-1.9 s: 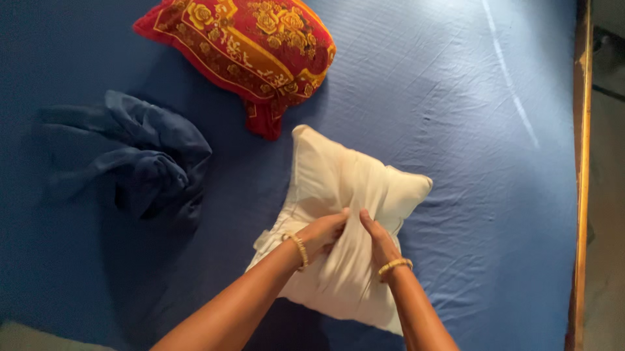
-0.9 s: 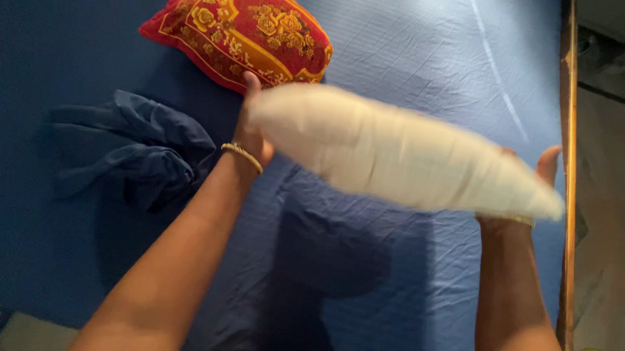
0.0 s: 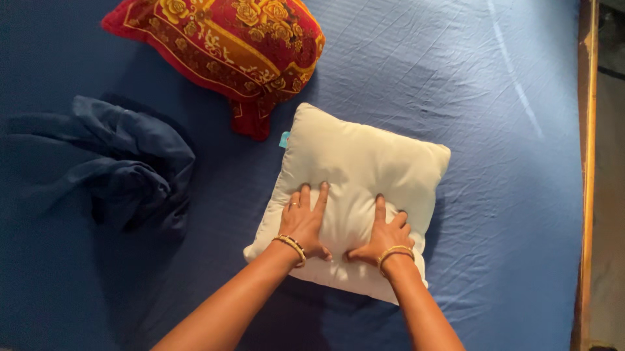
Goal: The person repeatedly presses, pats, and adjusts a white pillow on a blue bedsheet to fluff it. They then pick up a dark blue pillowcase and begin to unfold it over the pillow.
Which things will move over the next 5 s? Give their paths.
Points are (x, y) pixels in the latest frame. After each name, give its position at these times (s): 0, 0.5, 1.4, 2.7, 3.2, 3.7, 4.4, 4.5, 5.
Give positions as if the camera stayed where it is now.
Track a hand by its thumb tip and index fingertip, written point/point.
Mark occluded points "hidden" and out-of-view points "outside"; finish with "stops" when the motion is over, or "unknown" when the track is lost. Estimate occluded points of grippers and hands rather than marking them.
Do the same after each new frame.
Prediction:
white square pillow: (352, 202) (353, 203) (351, 198) (351, 202) (342, 200) (342, 203) (334, 198) (334, 198) (340, 208)
left hand: (327, 255)/(323, 181) (320, 214)/(326, 200) (338, 224)/(338, 213) (320, 242)/(331, 197) (304, 274)/(322, 222) (319, 245)/(324, 210) (311, 253)/(321, 224) (313, 249)/(321, 223) (284, 238)/(306, 208)
right hand: (347, 261)/(382, 194) (358, 229)/(371, 211) (345, 230)/(351, 216) (325, 235)/(335, 215) (337, 261)/(332, 217) (319, 244)/(329, 223) (329, 251)/(329, 229) (327, 248)/(331, 228) (319, 293)/(323, 224)

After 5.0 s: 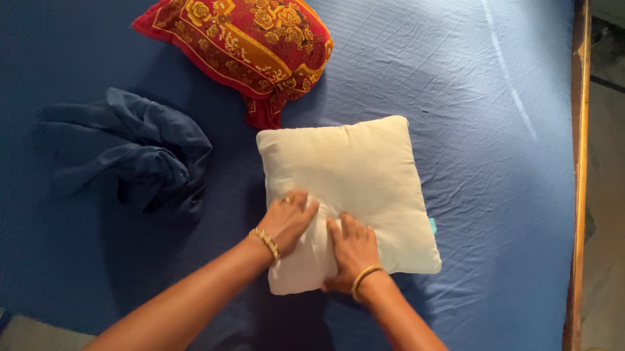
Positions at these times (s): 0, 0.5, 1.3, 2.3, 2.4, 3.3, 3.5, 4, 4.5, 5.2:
white square pillow: (347, 202) (346, 199) (353, 191) (350, 193) (352, 191) (355, 191) (353, 188) (355, 202) (353, 193) (353, 214)
left hand: (293, 228)/(315, 201) (305, 251)/(315, 232) (310, 234)/(327, 211) (306, 274)/(323, 223) (316, 264)/(326, 218) (303, 252)/(330, 205) (307, 233)/(327, 205) (293, 214)/(321, 186) (323, 232)/(336, 214) (308, 239)/(330, 203)
right hand: (324, 280)/(331, 215) (334, 244)/(331, 231) (339, 248)/(339, 221) (320, 269)/(335, 220) (323, 255)/(333, 226) (349, 254)/(346, 206) (348, 228)/(343, 205) (323, 255)/(345, 212) (343, 243)/(346, 224) (334, 279)/(346, 208)

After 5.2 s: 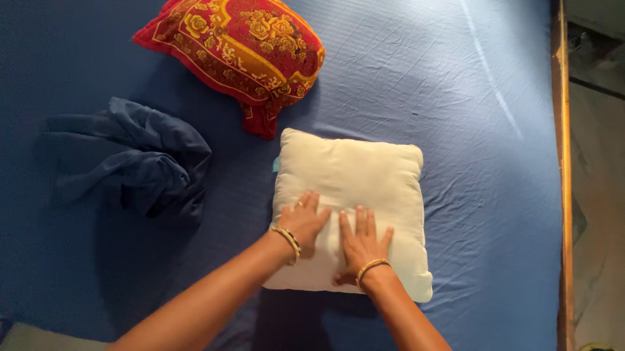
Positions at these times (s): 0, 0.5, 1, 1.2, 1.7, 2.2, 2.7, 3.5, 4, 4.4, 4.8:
left hand: (307, 244)/(326, 207) (318, 248)/(330, 213) (314, 224)/(328, 200) (319, 233)/(332, 181) (332, 231)/(333, 189) (334, 208)/(339, 197) (347, 254)/(376, 198) (350, 230)/(370, 179) (323, 253)/(345, 196) (326, 216)/(333, 206) (329, 222)/(344, 171)
right hand: (334, 281)/(342, 211) (340, 240)/(344, 217) (326, 249)/(341, 206) (341, 259)/(371, 191) (345, 228)/(375, 186) (354, 210)/(363, 202) (367, 282)/(391, 207) (362, 238)/(385, 227) (352, 266)/(368, 201) (355, 232)/(365, 220) (345, 247)/(373, 200)

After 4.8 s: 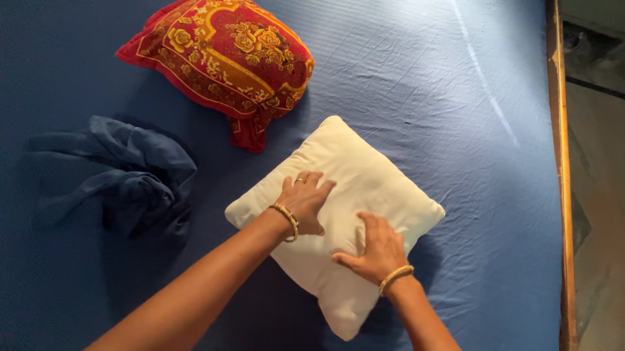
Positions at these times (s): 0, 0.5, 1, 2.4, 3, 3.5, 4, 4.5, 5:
white square pillow: (338, 220) (334, 214) (337, 219) (346, 221) (361, 206) (459, 181) (440, 202) (436, 189) (429, 197)
left hand: (318, 236)/(331, 183) (322, 227)/(332, 174) (322, 210)/(328, 197) (345, 211)/(341, 173) (335, 196)/(297, 168) (374, 132)/(367, 139) (377, 163)/(369, 158) (394, 203)/(389, 160) (372, 204)/(403, 168)
right hand: (335, 260)/(361, 211) (343, 240)/(365, 179) (351, 220)/(356, 211) (357, 211)/(373, 199) (421, 212)/(425, 219) (513, 179)/(523, 153) (392, 255)/(401, 231) (397, 224)/(421, 173) (397, 205)/(412, 198)

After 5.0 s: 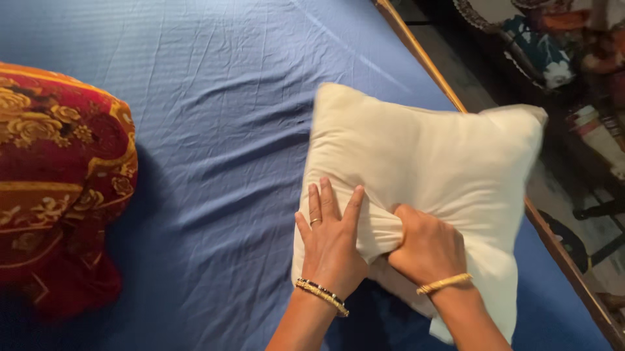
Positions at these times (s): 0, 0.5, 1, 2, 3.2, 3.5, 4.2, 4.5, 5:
white square pillow: (415, 205) (428, 216) (410, 227) (385, 229) (388, 233) (389, 229) (380, 235) (379, 223) (397, 224)
left hand: (353, 259)/(358, 188) (363, 264)/(357, 191) (371, 266)/(367, 189) (377, 221)/(374, 180) (356, 251)/(369, 194) (369, 271)/(383, 203) (362, 239)/(357, 182) (391, 276)/(400, 231) (390, 242)/(380, 170)
right hand: (383, 239)/(392, 217) (372, 237)/(385, 194) (401, 280)/(416, 228) (383, 293)/(395, 261) (389, 314)/(423, 214) (390, 260)/(410, 207) (411, 307)/(423, 223) (401, 280)/(421, 225) (416, 259)/(438, 253)

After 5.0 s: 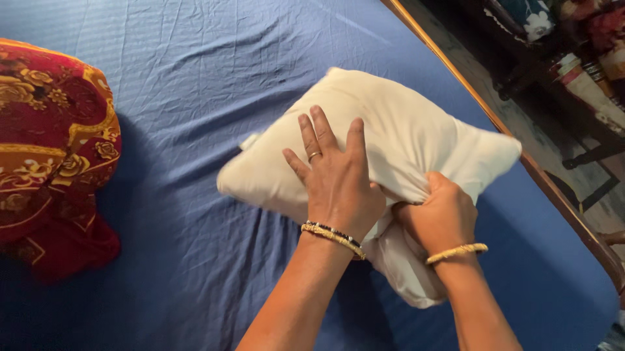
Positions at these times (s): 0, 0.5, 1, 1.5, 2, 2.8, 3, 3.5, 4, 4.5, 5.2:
white square pillow: (376, 171) (349, 193) (354, 194) (349, 194) (347, 192) (348, 192) (347, 193) (349, 193) (351, 192) (428, 58) (479, 242)
left hand: (369, 187)/(355, 117) (359, 182)/(325, 136) (373, 197)/(344, 163) (371, 215)/(352, 173) (357, 180)/(346, 147) (324, 174)/(304, 135) (326, 177)/(307, 135) (332, 170)/(307, 134) (294, 139)/(213, 155) (211, 111)/(269, 73) (410, 222)/(380, 170)
right hand: (396, 203)/(418, 196) (372, 188)/(405, 132) (385, 152)/(386, 143) (371, 170)/(376, 146) (364, 157)/(384, 125) (345, 201)/(348, 156) (343, 199)/(353, 155) (354, 136)/(374, 103) (431, 153)/(452, 151) (613, 75)/(542, 53) (511, 216)/(498, 213)

